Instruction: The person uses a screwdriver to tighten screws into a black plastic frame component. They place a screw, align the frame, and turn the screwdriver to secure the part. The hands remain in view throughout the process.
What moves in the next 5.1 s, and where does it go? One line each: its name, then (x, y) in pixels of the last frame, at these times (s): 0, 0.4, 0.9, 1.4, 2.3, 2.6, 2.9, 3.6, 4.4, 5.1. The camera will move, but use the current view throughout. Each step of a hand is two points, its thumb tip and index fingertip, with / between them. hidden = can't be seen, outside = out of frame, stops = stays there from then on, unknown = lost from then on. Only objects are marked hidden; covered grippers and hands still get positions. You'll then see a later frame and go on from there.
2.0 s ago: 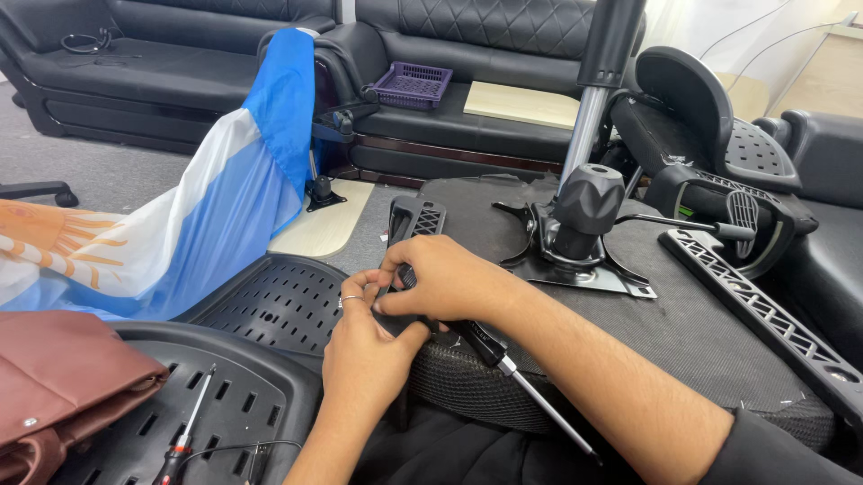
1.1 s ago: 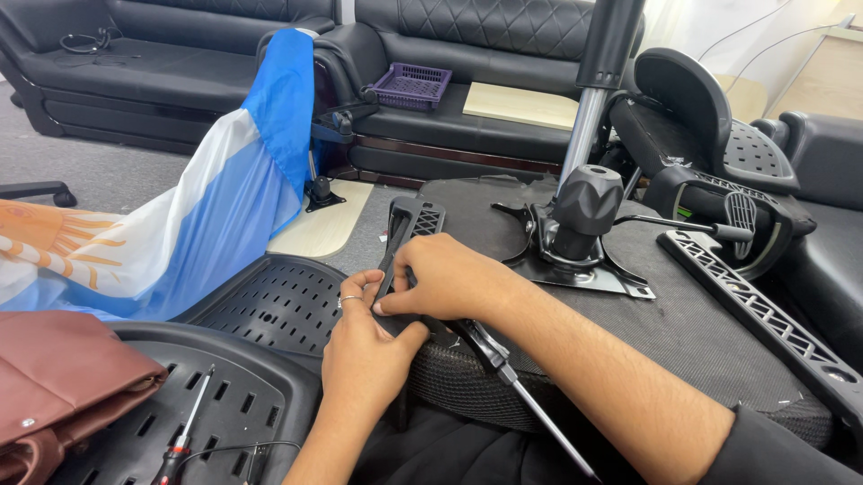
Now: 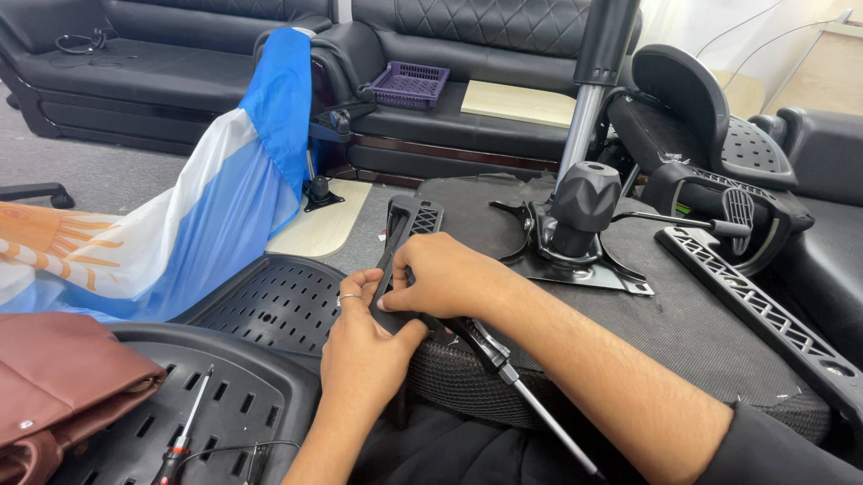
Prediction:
black-handled screwdriver: (494, 354) (495, 349) (534, 331) (519, 340) stops
black plastic lattice armrest frame: (395, 269) (402, 275) (407, 258) (403, 258) (406, 259) (408, 261) (415, 256) stops
left hand: (422, 325)/(369, 273) (428, 323)/(371, 279) (417, 326)/(367, 269) (373, 309)/(376, 275) (377, 312)/(392, 293) (390, 313)/(379, 300) (380, 306)/(395, 304) (391, 309)/(386, 302) (387, 310)/(374, 301) (383, 309)/(389, 286)
right hand: (389, 308)/(407, 298) (401, 313)/(385, 290) (451, 333)/(380, 273) (422, 363)/(380, 275) (422, 364)/(394, 273) (426, 365)/(396, 275) (429, 362)/(399, 285) stops

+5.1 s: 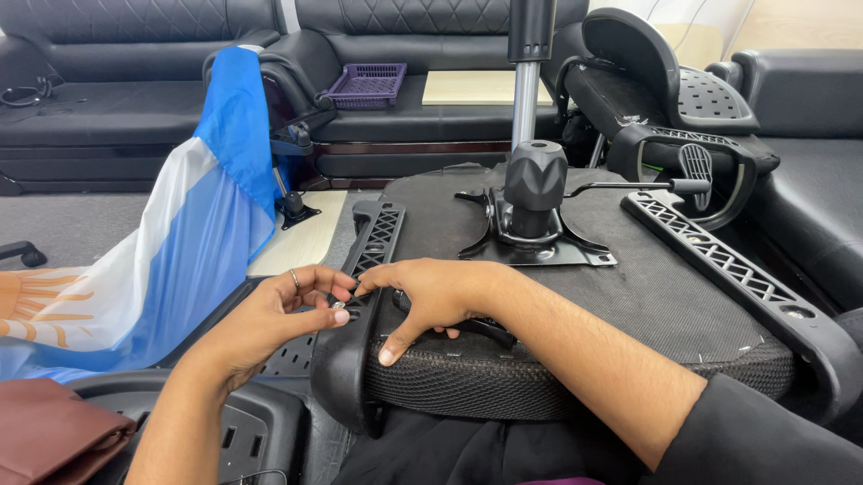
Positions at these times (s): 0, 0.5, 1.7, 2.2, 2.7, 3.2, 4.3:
left hand: (344, 322)/(350, 297) (348, 327)/(352, 290) (342, 322)/(351, 287) (340, 314)/(353, 293) (342, 313)/(356, 290) (347, 308)/(351, 306) (266, 405)/(263, 413)

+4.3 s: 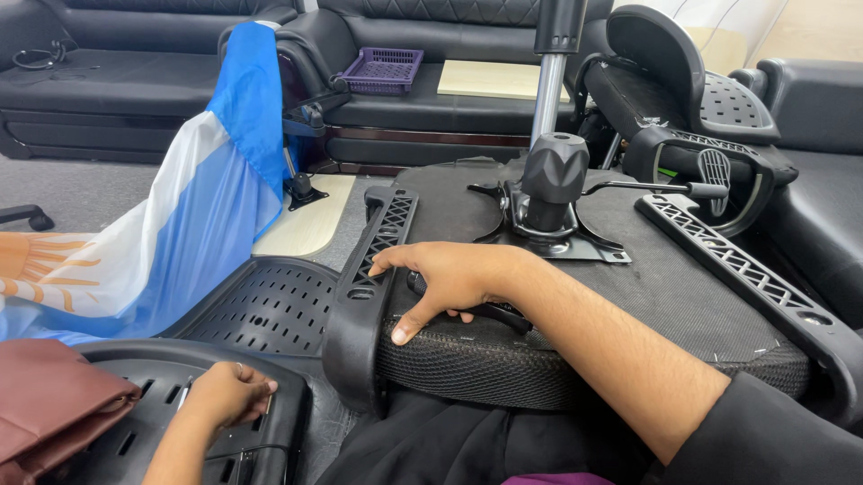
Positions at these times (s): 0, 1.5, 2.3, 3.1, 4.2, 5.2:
black-handled screwdriver: (502, 317) (503, 318) (500, 326) hidden (471, 168) (484, 127)
black plastic lattice armrest frame: (376, 251) (379, 249) (375, 252) (366, 260) (367, 276) (379, 274)
upturned black office chair seat with gas lift: (556, 265) (556, 265) (554, 261) (548, 256) (527, 255) (538, 224)
left hand: (272, 386)/(268, 395) (365, 215)/(379, 245) (363, 194)/(385, 228) (342, 196)/(366, 215) (361, 183)/(356, 218) (368, 175)/(352, 216)
right hand: (404, 346)/(373, 271) (402, 349)/(373, 274) (403, 357)/(372, 279) (409, 377)/(371, 293) (433, 47)/(441, 72) (507, 58)/(516, 71)

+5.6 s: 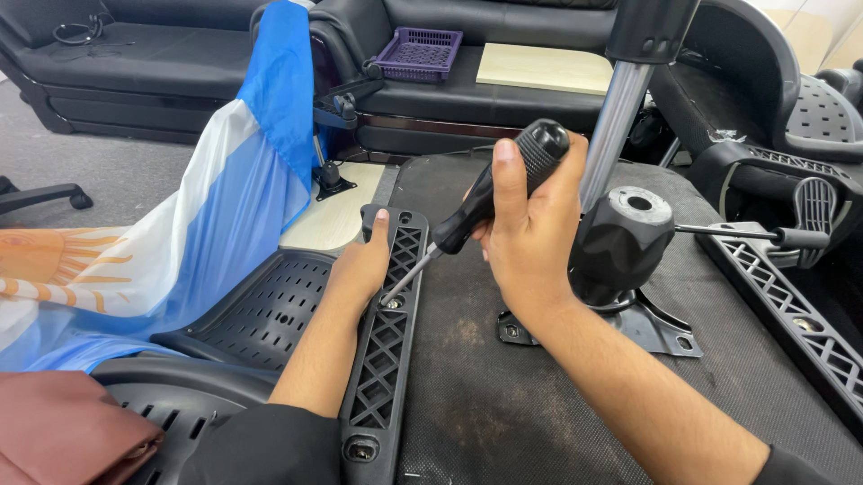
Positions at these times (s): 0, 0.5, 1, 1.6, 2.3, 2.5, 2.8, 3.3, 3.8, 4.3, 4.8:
black-handled screwdriver: (467, 220) (469, 210) (465, 209) (421, 208) (425, 201) (431, 204) (439, 209) (443, 204) (421, 200) stops
left hand: (382, 213)/(358, 252) (383, 213)/(358, 251) (384, 213)/(358, 249) (382, 215)/(363, 252) (388, 219)/(367, 258) (390, 220)/(365, 259) stops
right hand: (505, 147)/(525, 142) (498, 141)/(524, 132) (483, 142)/(511, 132) (409, 154)/(427, 137) (431, 92)/(413, 148) (415, 114)/(417, 129) (426, 137)/(444, 126) (453, 125)/(449, 125) (406, 106)/(402, 118) (440, 105)/(416, 84) (401, 113)/(403, 96)

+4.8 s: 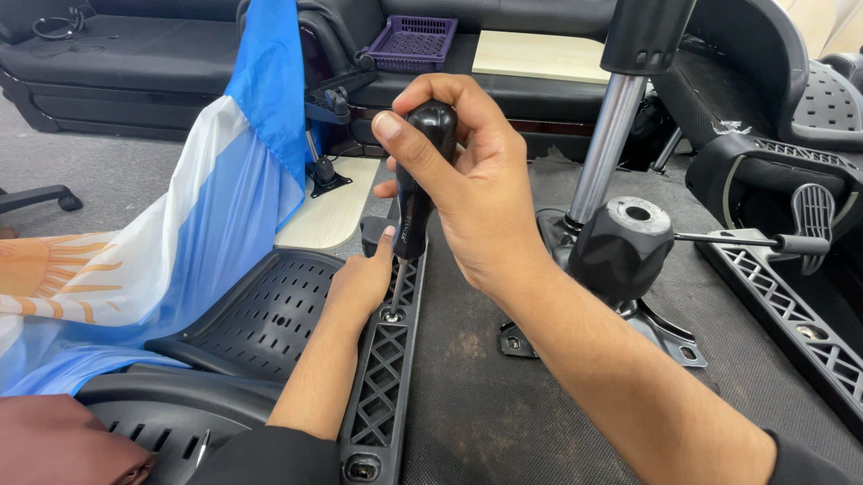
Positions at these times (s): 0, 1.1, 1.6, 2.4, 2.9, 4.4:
small silver screw: (392, 317) (396, 314) (399, 312) (394, 313) (397, 313) (406, 303)
right hand: (384, 126)/(388, 105) (437, 153)/(419, 88) (409, 166)/(435, 59) (442, 155)/(434, 94) (395, 154)/(420, 94) (405, 150)/(429, 77)

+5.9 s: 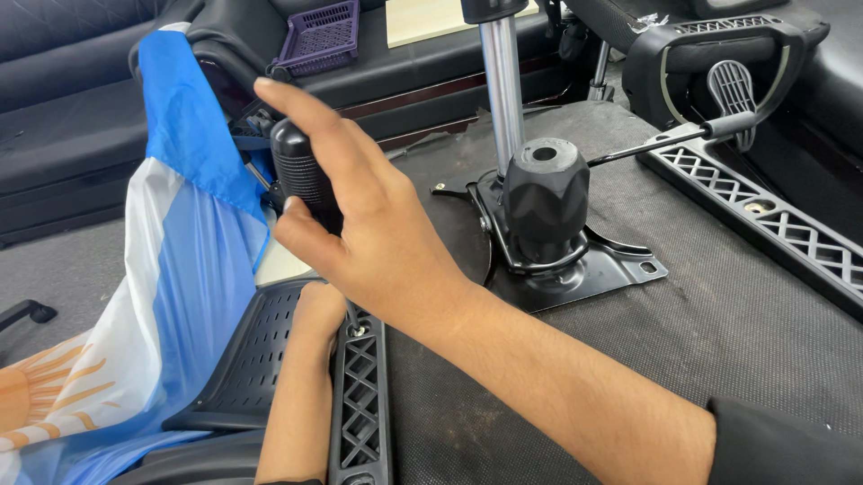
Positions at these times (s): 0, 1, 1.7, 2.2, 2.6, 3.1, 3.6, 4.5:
black-handled screwdriver: (321, 213) (317, 208) (309, 204) (316, 234) (307, 225) (316, 226) (312, 226) (303, 226)
small silver screw: (359, 330) (355, 321) (338, 325) (331, 334) (329, 336) stops
right hand: (294, 216)/(280, 98) (247, 203)/(257, 115) (257, 190)/(259, 120) (259, 204)/(263, 111) (289, 183)/(267, 97) (274, 177)/(270, 107) (266, 190)/(264, 111) (279, 165)/(252, 107)

